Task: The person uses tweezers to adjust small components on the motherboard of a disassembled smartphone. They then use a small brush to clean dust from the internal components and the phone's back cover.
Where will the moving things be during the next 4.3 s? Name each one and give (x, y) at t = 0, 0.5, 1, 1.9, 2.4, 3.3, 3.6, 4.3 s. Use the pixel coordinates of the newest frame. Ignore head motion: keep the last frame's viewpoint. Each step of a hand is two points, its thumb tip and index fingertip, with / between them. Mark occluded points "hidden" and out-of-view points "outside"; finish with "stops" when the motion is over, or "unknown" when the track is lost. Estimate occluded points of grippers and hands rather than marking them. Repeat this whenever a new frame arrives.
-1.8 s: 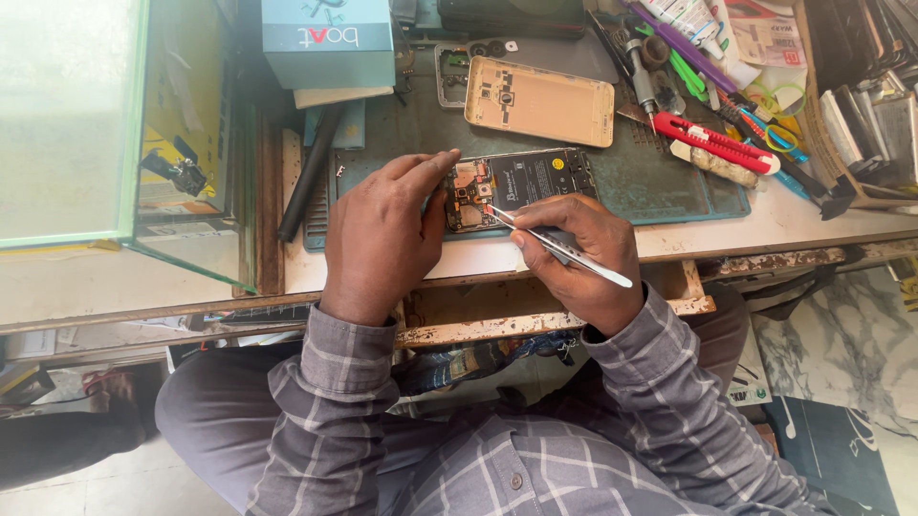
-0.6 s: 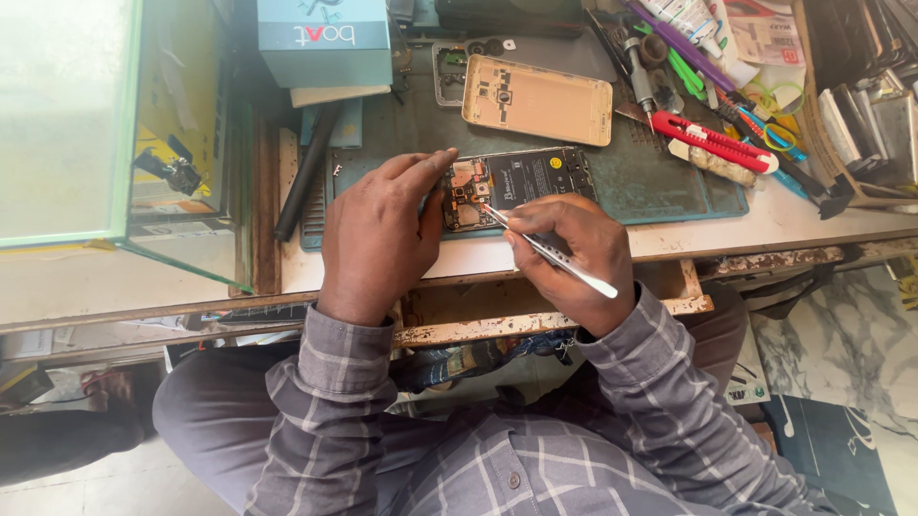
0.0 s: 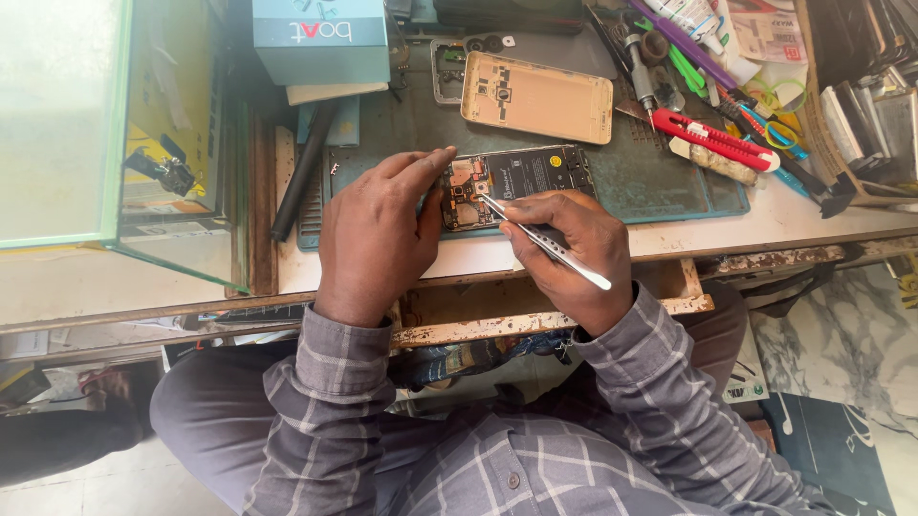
silver metal tweezers: (546, 244) (551, 248) (552, 245) (559, 247) (553, 248) (541, 264) (559, 252) (575, 272)
left hand: (433, 193)/(448, 147) (434, 193)/(449, 148) (434, 192)/(449, 149) (434, 191)/(449, 147) (433, 192)/(448, 149) (432, 194)/(451, 149) (431, 195)/(449, 150) (427, 180)/(422, 157)
right hand: (508, 229)/(511, 211) (508, 235)/(517, 221) (510, 234)/(517, 219) (513, 235)/(521, 219) (508, 235)/(513, 221) (505, 246)/(511, 233) (514, 239)/(518, 226) (531, 247)/(533, 235)

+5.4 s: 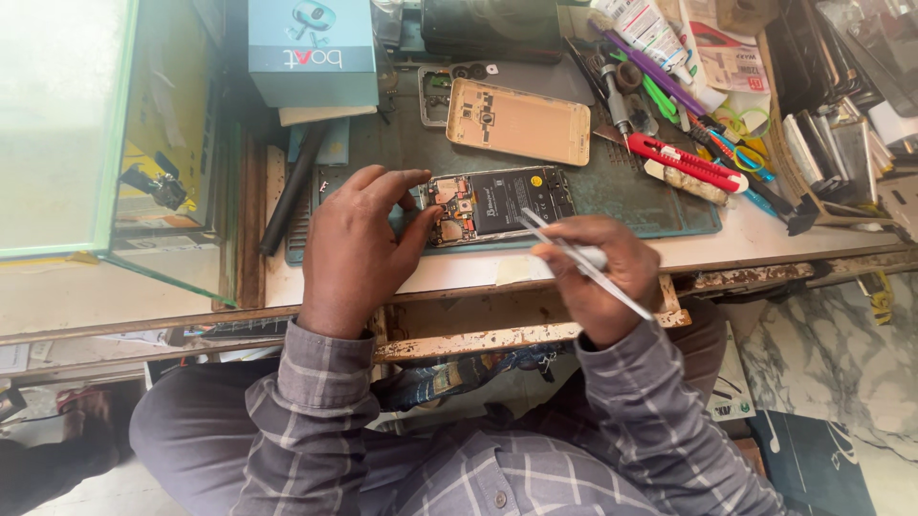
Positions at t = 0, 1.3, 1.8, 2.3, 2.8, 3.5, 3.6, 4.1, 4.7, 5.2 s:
silver metal tweezers: (585, 265) (595, 261) (608, 262) (618, 264) (620, 262) (632, 261) (637, 259) (636, 257) (641, 256) (645, 253)
left hand: (434, 211)/(426, 175) (451, 227)/(433, 171) stops
right hand: (541, 252)/(558, 230) (555, 248)/(559, 237) (566, 246)/(575, 238) (576, 243)/(583, 235) (578, 240)/(586, 234) (587, 239)/(594, 230) (591, 234)/(602, 226) (593, 233)/(606, 228) stops

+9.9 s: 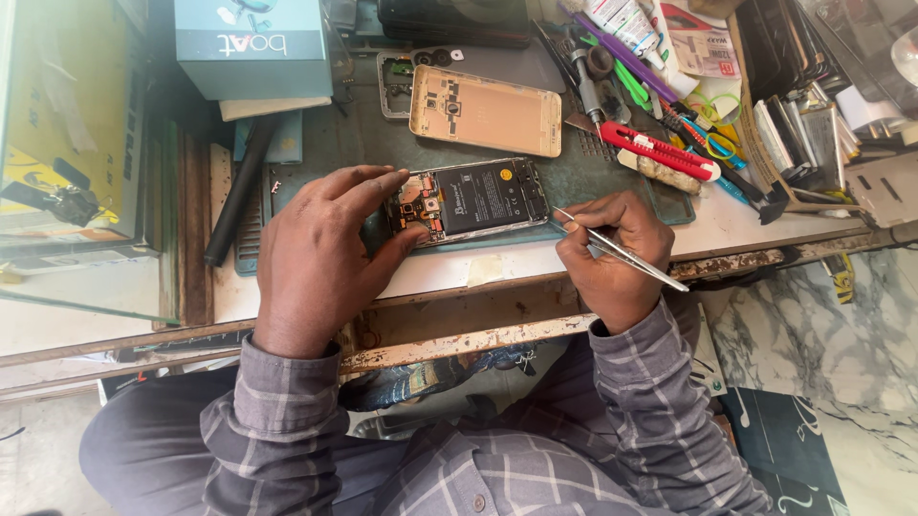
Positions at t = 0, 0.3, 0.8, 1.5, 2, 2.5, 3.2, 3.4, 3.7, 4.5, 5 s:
silver metal tweezers: (620, 251) (620, 252) (609, 257) (598, 258) (585, 261) (563, 273) (553, 277) (567, 276) (595, 267) (653, 227) (605, 243)
right hand: (571, 223)/(585, 222) (565, 229)/(582, 228) (558, 234)/(572, 229) (545, 238)/(559, 232) (531, 249)/(540, 235) (505, 259)/(517, 242) (509, 245)/(523, 236) (524, 235)/(543, 231) (550, 226)/(570, 222) (634, 199)/(623, 185) (577, 249)/(588, 210)

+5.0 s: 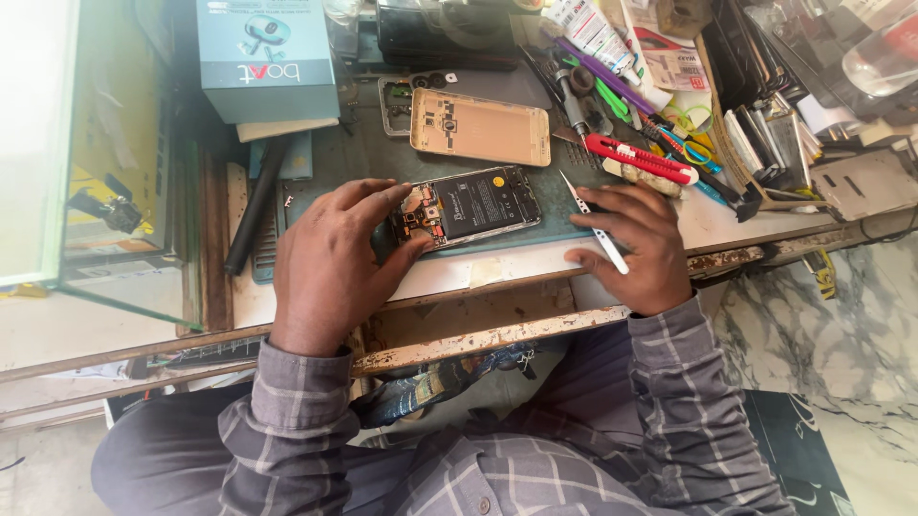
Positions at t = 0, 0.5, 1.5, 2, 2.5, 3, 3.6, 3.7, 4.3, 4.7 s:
silver metal tweezers: (594, 225) (582, 183) stops
purple toothbrush: (605, 76) (605, 76) (596, 65) (540, 209) (548, 210) (534, 235) (598, 218) (618, 214) (595, 217) (609, 210)
left hand: (426, 241)/(404, 188) (428, 252)/(402, 189) (418, 243)/(387, 170) (418, 232)/(388, 151) (406, 234)/(415, 199) stops
right hand: (571, 252)/(580, 215) (665, 186)/(666, 161) (623, 89)/(611, 64) (532, 225)/(539, 182) (544, 221)/(551, 192) (553, 237)/(569, 241) (597, 219)/(620, 229) (612, 215)/(637, 225) (598, 223)/(617, 230) (605, 213)/(621, 222)

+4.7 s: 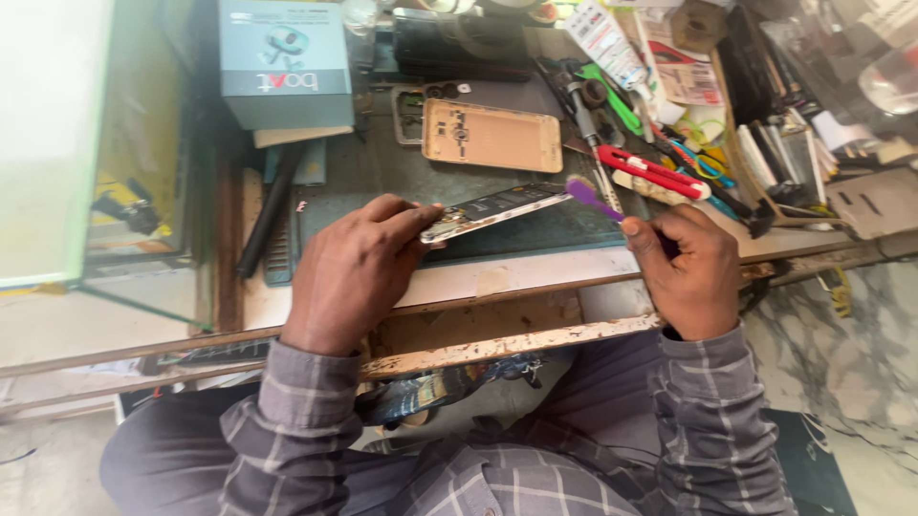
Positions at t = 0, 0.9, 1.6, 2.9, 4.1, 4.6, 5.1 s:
opened smartphone with black battery: (496, 209) (504, 214) (497, 209) (491, 213) (476, 209) (492, 221) (500, 226)
purple toothbrush: (622, 219) (584, 231) (623, 220) (558, 236) (554, 263) (586, 242) (495, 241)
left hand: (423, 237)/(436, 210) (433, 241)/(444, 210) (424, 240)/(438, 209) (429, 242)/(429, 190) (420, 236)/(410, 155) (436, 240)/(428, 175) (436, 242)/(423, 225)
right hand: (617, 223)/(632, 233) (590, 236)/(603, 247) (626, 229)/(635, 240) (554, 248)/(571, 204) (537, 265)/(546, 209) (562, 252)/(574, 228) (516, 250)/(523, 247)

